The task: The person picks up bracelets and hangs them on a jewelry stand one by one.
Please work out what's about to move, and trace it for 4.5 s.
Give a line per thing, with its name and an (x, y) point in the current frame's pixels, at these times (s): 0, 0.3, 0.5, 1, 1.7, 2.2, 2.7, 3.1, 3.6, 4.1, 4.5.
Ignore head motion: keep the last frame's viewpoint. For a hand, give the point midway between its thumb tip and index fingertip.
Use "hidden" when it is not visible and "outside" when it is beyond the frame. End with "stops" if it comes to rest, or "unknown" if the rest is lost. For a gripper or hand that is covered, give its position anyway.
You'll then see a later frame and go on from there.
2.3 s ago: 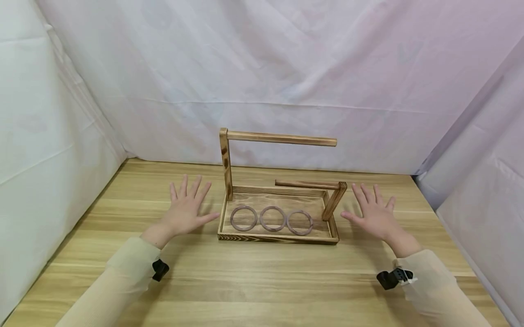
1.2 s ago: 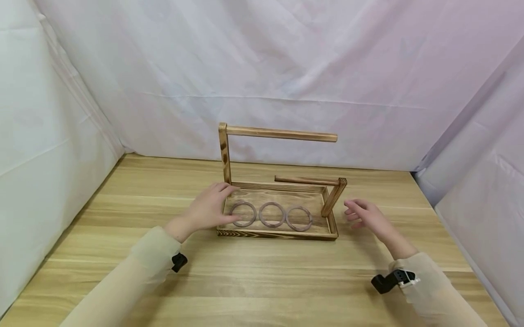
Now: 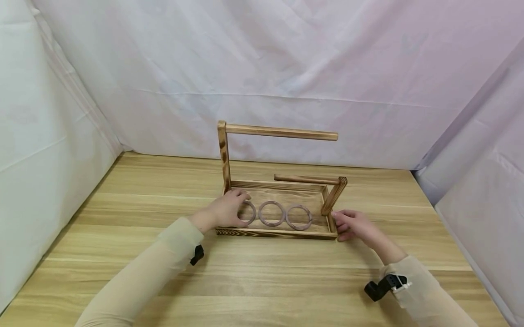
pale purple bangle: (244, 213) (244, 213) (244, 213) (243, 212) (246, 209) (250, 201) (255, 192) (258, 188) (262, 183) (267, 180) (271, 178)
left hand: (251, 212) (251, 214) (251, 214) (249, 216) (252, 208) (256, 200) (260, 194) (260, 188) (264, 182) (269, 181) (273, 179)

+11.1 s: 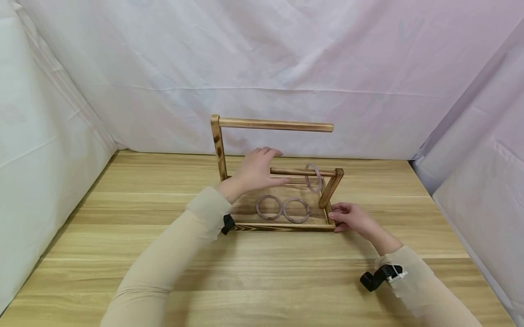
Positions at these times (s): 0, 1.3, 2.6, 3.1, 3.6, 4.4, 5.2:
pale purple bangle: (269, 207) (269, 207) (268, 204) (268, 199) (267, 193) (262, 182) (260, 176)
left hand: (287, 167) (273, 201) (272, 206) (274, 196) (271, 193) (265, 183) (265, 175)

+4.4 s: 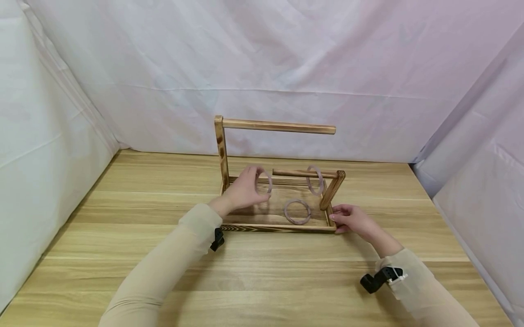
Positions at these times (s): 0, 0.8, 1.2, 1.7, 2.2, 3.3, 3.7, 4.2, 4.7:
pale purple bangle: (264, 183) (262, 177) (262, 174) (265, 172) (271, 172) (282, 171) (287, 171) (293, 170) (298, 169)
left hand: (267, 184) (267, 176) (265, 174) (268, 173) (274, 173) (287, 171) (292, 171) (297, 171) (302, 170)

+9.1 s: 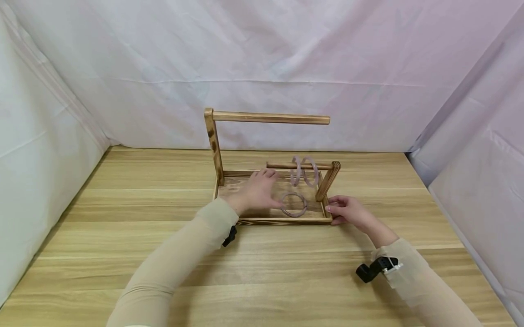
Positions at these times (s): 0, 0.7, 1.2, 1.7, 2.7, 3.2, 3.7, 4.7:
pale purple bangle: (293, 204) (293, 204) (293, 204) (294, 204) (284, 200) (276, 195) (268, 188) (257, 177)
left hand: (287, 192) (300, 199) (302, 203) (302, 207) (291, 199) (282, 195) (273, 188) (260, 178)

